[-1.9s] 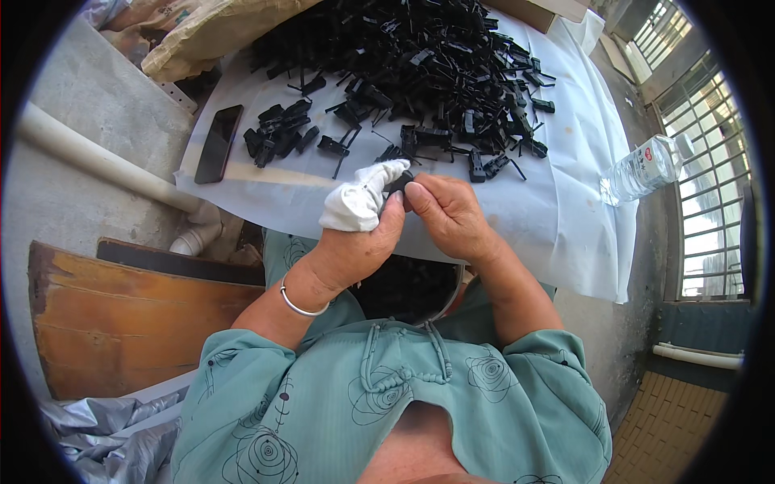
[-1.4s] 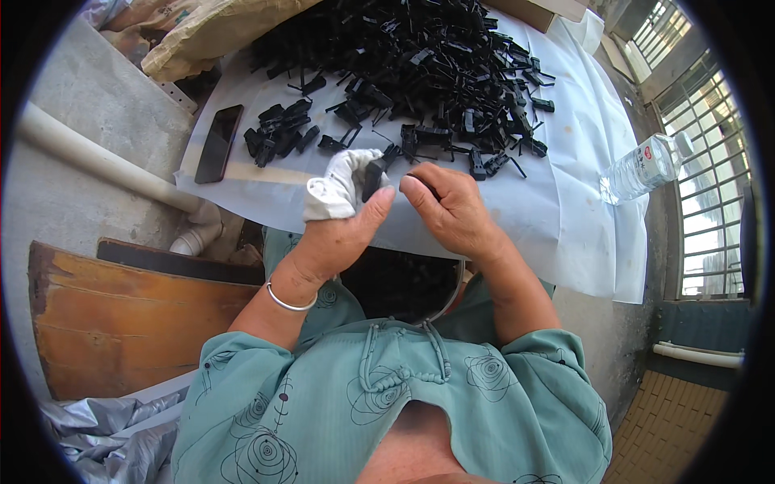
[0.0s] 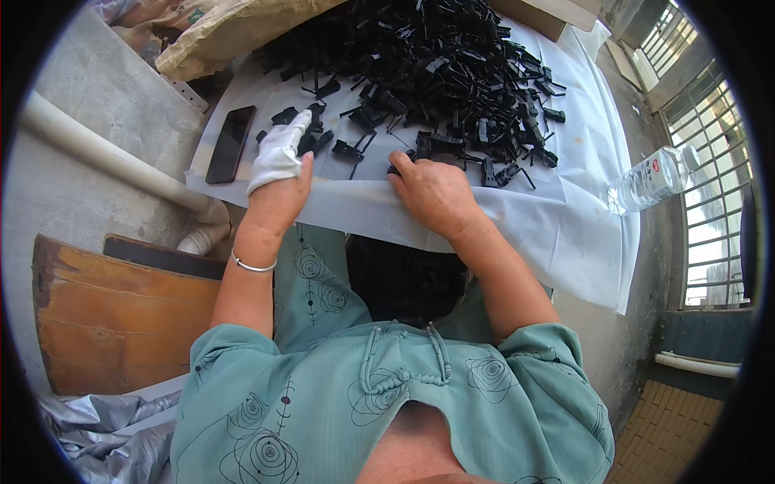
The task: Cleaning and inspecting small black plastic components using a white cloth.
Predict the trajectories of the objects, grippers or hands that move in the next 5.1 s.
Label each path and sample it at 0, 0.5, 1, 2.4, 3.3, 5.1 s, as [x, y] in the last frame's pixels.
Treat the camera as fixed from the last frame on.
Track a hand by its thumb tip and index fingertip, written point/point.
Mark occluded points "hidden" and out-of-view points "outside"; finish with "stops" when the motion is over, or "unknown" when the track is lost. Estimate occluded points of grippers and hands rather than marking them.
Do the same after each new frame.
small black plastic part: [402, 162] [401, 219] [408, 185] [394, 190] hidden hidden
small black plastic part: hidden [429, 162] [429, 162] [429, 162] [425, 165] [408, 191]
left hand: [308, 151]/[307, 117] [395, 186]/[406, 191] [407, 194]/[408, 174] [400, 203]/[411, 182] [406, 185]/[405, 160] [411, 203]/[412, 179]
right hand: [396, 177]/[397, 160] [407, 231]/[394, 220] [404, 206]/[417, 191] [411, 197]/[416, 201] [441, 181]/[442, 169] [412, 193]/[423, 204]

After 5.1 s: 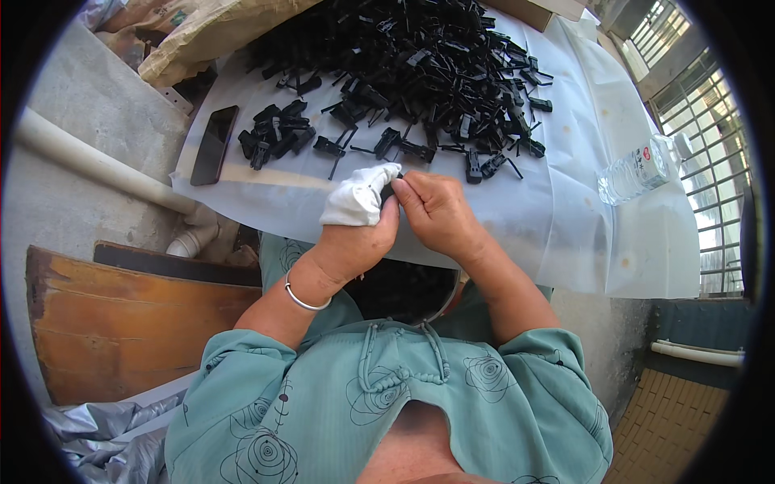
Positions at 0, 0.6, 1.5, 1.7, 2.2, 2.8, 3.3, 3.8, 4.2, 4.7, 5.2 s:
small black plastic part: [390, 186] [371, 171] [381, 198] [375, 191] [370, 188] hidden hidden hidden hidden hidden hidden
small black plastic part: [386, 143] [386, 143] [386, 143] [386, 143] [386, 143] [386, 143] [394, 172] [388, 171] [387, 178] stops
left hand: [394, 199]/[394, 174] [377, 177]/[382, 150] [387, 212]/[395, 189] [381, 207]/[388, 190] [372, 205]/[377, 185] [372, 169]/[368, 145] [390, 184]/[391, 162] [389, 189]/[390, 161] [393, 191]/[391, 163] [383, 189]/[392, 164] [385, 197]/[391, 175]
right hand: [394, 188]/[407, 199] [408, 205]/[409, 197] [390, 199]/[401, 200] [396, 191]/[401, 198] [373, 195]/[382, 206] [412, 171]/[418, 170] [397, 205]/[401, 201] [401, 177]/[410, 190] [393, 184]/[399, 195] [399, 192]/[403, 181] [389, 190]/[394, 200]

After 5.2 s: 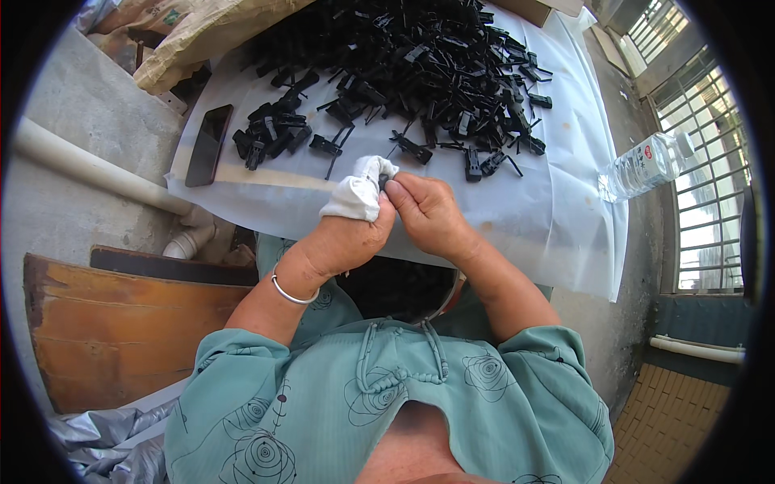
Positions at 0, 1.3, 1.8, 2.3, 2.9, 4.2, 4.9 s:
small black plastic part: [413, 149] [395, 176] [395, 180] [377, 168] [382, 181] hidden hidden
small black plastic part: [326, 146] [326, 146] [326, 146] [326, 146] [326, 146] [413, 183] [391, 181]
left hand: [383, 197]/[389, 174] [397, 195]/[395, 170] [395, 197]/[393, 170] [390, 179]/[381, 145] [389, 193]/[398, 170] [391, 200]/[413, 179] [395, 202]/[397, 178]
right hand: [387, 189]/[392, 199] [406, 179]/[416, 189] [404, 183]/[407, 197] [415, 173]/[412, 177] [404, 185]/[410, 195] [409, 169]/[415, 167] [401, 181]/[413, 190]

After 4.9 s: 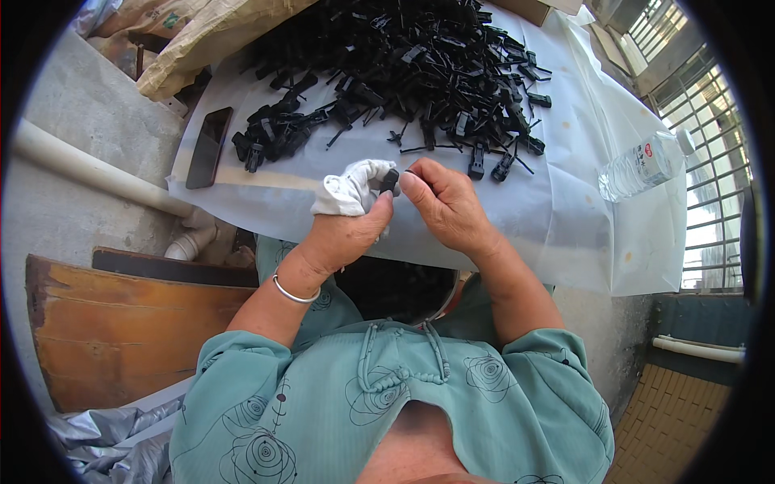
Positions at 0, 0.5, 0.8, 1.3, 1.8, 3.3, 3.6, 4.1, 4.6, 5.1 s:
small black plastic part: [389, 181] [389, 184] [385, 190] [363, 169] [385, 194] [314, 180] [282, 150] hidden hidden hidden
thin metal pick tool: hidden hidden hidden [404, 195] [412, 189] [437, 180] [428, 182] hidden hidden hidden
bunch of black plastic parts: hidden hidden hidden hidden hidden [395, 106] [395, 106] [421, 133] [403, 156] [397, 153]
left hand: [393, 202]/[395, 178] [390, 199]/[388, 175] [384, 202]/[388, 175] [378, 181]/[376, 152] [392, 210]/[402, 181] [317, 188]/[318, 177] [280, 168]/[279, 136] [402, 145]/[405, 104] [359, 184]/[366, 167] [302, 93]/[275, 61]
right hand: [399, 180]/[411, 190] [395, 185]/[403, 203] [390, 185]/[399, 204] [403, 199]/[403, 190] [395, 198]/[405, 195] [422, 178]/[434, 187] [413, 183]/[426, 192] [427, 173]/[438, 180] [418, 158]/[420, 139] [414, 169]/[411, 142]

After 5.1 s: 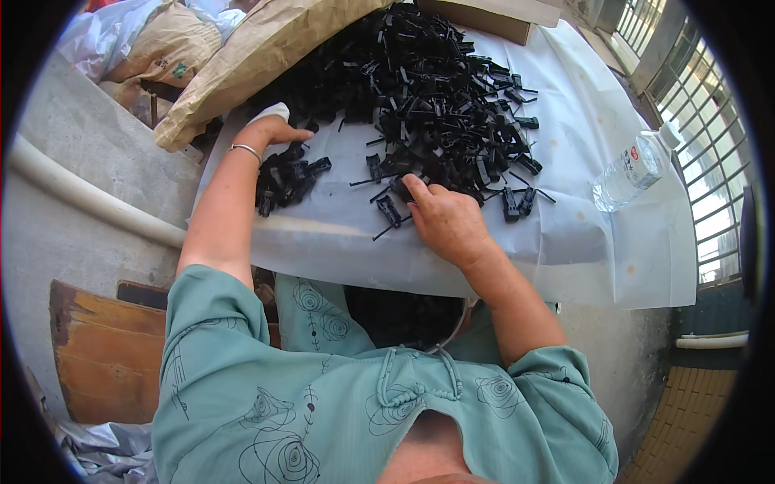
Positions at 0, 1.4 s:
bunch of black plastic parts: [395, 194] [418, 201]
left hand: [309, 138]/[282, 108] [394, 179]/[393, 160]
right hand: [414, 206]/[410, 181] [441, 184]/[446, 174]

